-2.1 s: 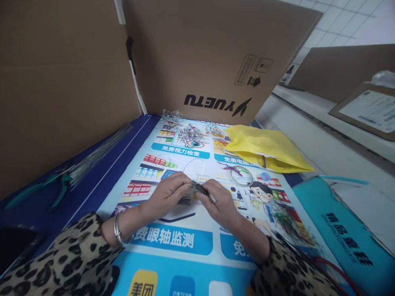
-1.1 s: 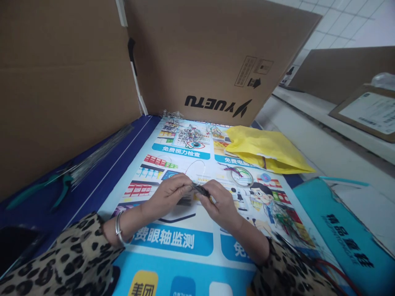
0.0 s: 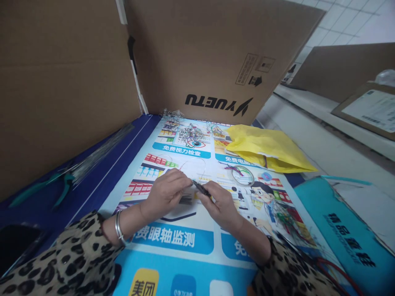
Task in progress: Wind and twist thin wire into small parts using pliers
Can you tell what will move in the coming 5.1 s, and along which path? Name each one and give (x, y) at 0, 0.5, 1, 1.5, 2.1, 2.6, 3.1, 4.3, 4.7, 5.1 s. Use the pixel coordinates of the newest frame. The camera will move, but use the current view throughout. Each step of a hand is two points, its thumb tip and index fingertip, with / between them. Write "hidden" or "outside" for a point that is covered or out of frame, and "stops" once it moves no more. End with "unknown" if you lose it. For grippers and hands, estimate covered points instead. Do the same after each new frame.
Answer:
yellow-handled pliers: (209, 195) (208, 194) (209, 193) (209, 193) (208, 195) (208, 196) (207, 196) (205, 187) stops
thin silver wire loop: (193, 169) (190, 169) (190, 168) (190, 169) (190, 171) (192, 192) (191, 195) (189, 166) stops
left hand: (185, 185)/(192, 188) (184, 185)/(191, 185) (185, 183)/(193, 183) (186, 183)/(192, 183) (192, 185)/(190, 196) (194, 191)/(190, 200) (192, 193)/(189, 200) (182, 182)/(190, 179) (183, 183)/(190, 180) (185, 182)/(191, 181)

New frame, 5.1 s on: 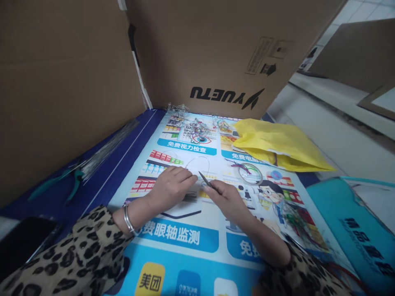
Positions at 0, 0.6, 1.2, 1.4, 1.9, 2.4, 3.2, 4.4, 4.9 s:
yellow-handled pliers: (210, 186) (210, 193) (208, 221) (204, 219) (208, 219) (208, 230) (210, 228) (207, 226) (207, 226)
thin silver wire loop: (196, 165) (177, 157) (184, 164) (184, 165) (185, 168) (183, 173) (183, 169) (186, 165) (186, 165)
left hand: (190, 181)/(196, 180) (176, 161)/(182, 161) (184, 170)/(187, 172) (185, 171)/(188, 173) (183, 177)/(187, 174) (166, 168)/(167, 168) (169, 167)/(167, 171) (179, 161)/(177, 160) (182, 161)/(178, 160)
right hand: (206, 187)/(211, 197) (202, 192)/(204, 194) (197, 222)/(199, 216) (195, 220)/(195, 213) (198, 223)/(198, 215) (200, 241)/(201, 229) (199, 228)/(203, 224) (194, 168)/(194, 167) (191, 170)/(192, 171)

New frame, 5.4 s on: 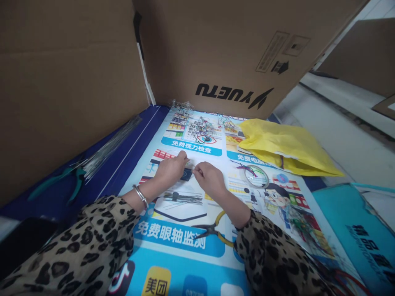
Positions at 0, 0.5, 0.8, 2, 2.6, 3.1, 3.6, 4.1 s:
left hand: (187, 161)/(183, 160) (186, 158)/(186, 159) (186, 158)/(187, 160) (187, 161)/(188, 162) (187, 162)/(189, 163) (187, 159)/(188, 160) (189, 156)/(188, 162) (197, 166)/(192, 171)
right hand: (195, 171)/(196, 173) (193, 172)/(196, 175) (193, 172)/(196, 175) (192, 172)/(195, 175) (193, 172)/(196, 175) (195, 168)/(197, 172) (204, 157)/(204, 162) (197, 164)/(198, 168)

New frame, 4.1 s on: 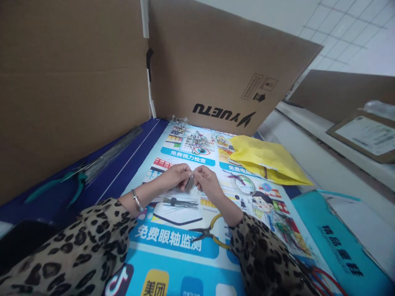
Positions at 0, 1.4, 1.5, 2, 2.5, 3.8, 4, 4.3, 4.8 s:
thin silver wire loop: (191, 179) (189, 174) (189, 174) (190, 172) (189, 174) (191, 172) (190, 171) (193, 171) (194, 171)
left hand: (195, 173)/(190, 177) (187, 171)/(187, 176) (187, 172)/(186, 177) (187, 170)/(187, 171) (184, 173)/(189, 176) (189, 166)/(189, 171) (188, 165)/(188, 171) (191, 166)/(193, 171) (191, 169)/(192, 168)
right hand: (194, 171)/(195, 175) (192, 175)/(188, 174) (192, 176)/(188, 174) (193, 173)/(192, 172) (193, 176)/(189, 177) (198, 166)/(195, 170) (196, 168)/(193, 171) (198, 167)/(195, 171) (201, 166)/(198, 169)

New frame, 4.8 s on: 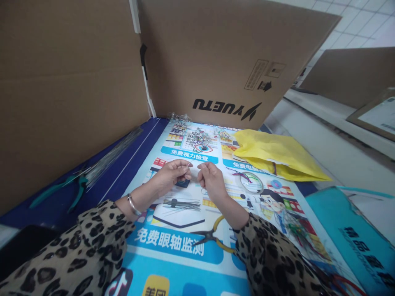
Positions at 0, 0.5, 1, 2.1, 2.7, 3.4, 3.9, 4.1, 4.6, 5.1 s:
left hand: (190, 169)/(192, 166) (191, 171)/(192, 170) (185, 171)/(191, 173) (185, 169)/(188, 170) (189, 167)/(189, 169) (187, 171)/(188, 169) stops
right hand: (202, 164)/(199, 168) (197, 169)/(194, 169) (194, 172)/(190, 172) (196, 171)/(193, 174) (198, 168)/(197, 171) (196, 172)/(193, 172) stops

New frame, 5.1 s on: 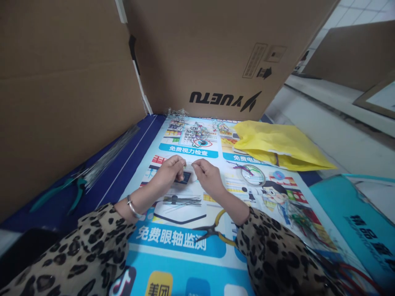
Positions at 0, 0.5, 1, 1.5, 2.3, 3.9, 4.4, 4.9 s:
left hand: (187, 161)/(184, 167) (184, 164)/(183, 169) (179, 162)/(180, 161) (187, 180)/(192, 171) (188, 172)/(189, 162) unknown
right hand: (195, 165)/(192, 168) (196, 166)/(193, 168) (200, 161)/(198, 159) (196, 176)/(194, 167) (199, 171)/(197, 168) (185, 226)/(182, 229) (181, 227)/(181, 232) (187, 222)/(182, 222)

